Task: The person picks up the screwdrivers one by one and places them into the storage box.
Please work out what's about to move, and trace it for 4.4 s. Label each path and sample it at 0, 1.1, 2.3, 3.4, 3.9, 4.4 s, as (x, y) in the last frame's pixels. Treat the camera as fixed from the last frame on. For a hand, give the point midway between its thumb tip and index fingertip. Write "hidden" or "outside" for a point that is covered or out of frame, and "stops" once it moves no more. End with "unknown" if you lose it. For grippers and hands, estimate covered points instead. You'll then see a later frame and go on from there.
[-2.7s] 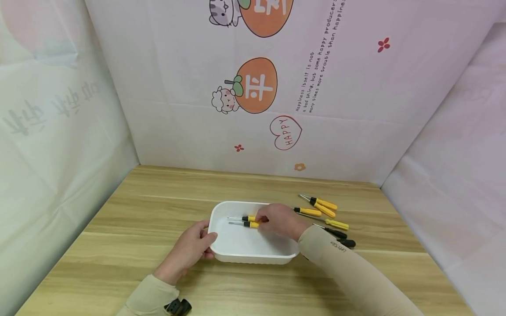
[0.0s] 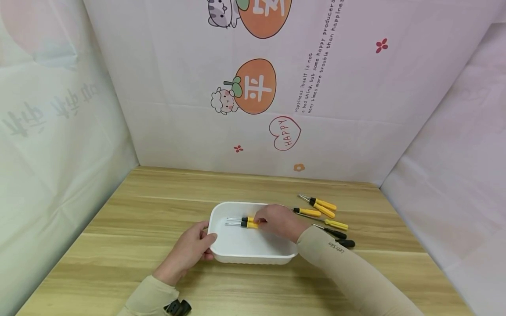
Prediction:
right hand: (262, 226) (264, 217) (277, 201) (298, 191) (308, 188) (317, 188)

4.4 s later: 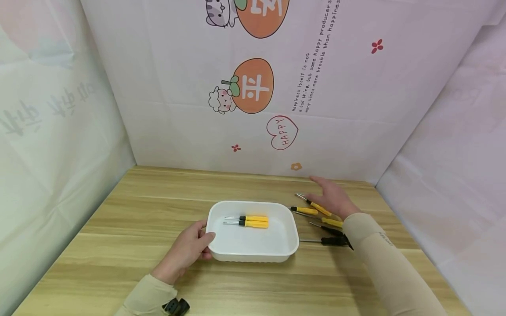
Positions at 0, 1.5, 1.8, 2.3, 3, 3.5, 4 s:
right hand: (314, 186) (325, 194) (326, 196) (325, 199) (325, 200) stops

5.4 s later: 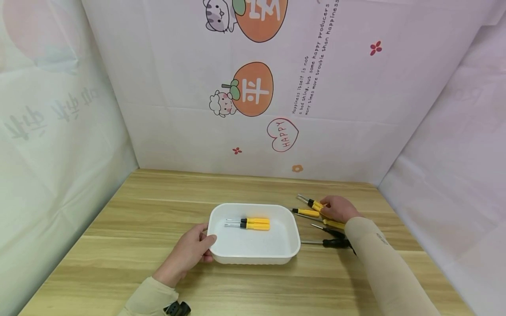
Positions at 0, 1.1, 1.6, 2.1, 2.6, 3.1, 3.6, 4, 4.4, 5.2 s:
yellow screwdriver with black collar: (318, 205) (319, 205) (318, 205) (317, 202) (314, 199) (311, 196) (309, 194) (308, 193) (305, 191) (295, 191)
right hand: (327, 207) (326, 212) (326, 210) (325, 206) (322, 202) (318, 200) (316, 198) (315, 196) (313, 193) (302, 193)

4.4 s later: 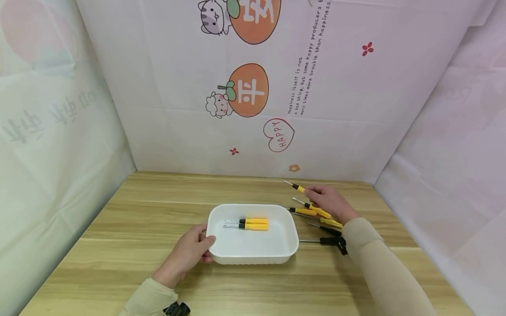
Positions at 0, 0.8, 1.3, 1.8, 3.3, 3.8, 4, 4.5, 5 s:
yellow screwdriver with black collar: (302, 190) (292, 190) (280, 196) (269, 202) (250, 226) (248, 229) stops
right hand: (309, 192) (298, 192) (288, 196) (277, 202) (257, 223) (257, 228) (257, 230) stops

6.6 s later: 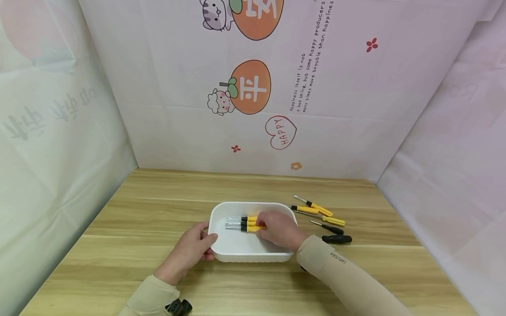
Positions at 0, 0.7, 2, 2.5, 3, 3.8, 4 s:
right hand: (262, 232) (263, 231) (264, 228) (266, 215) (280, 197) (299, 187) (302, 187)

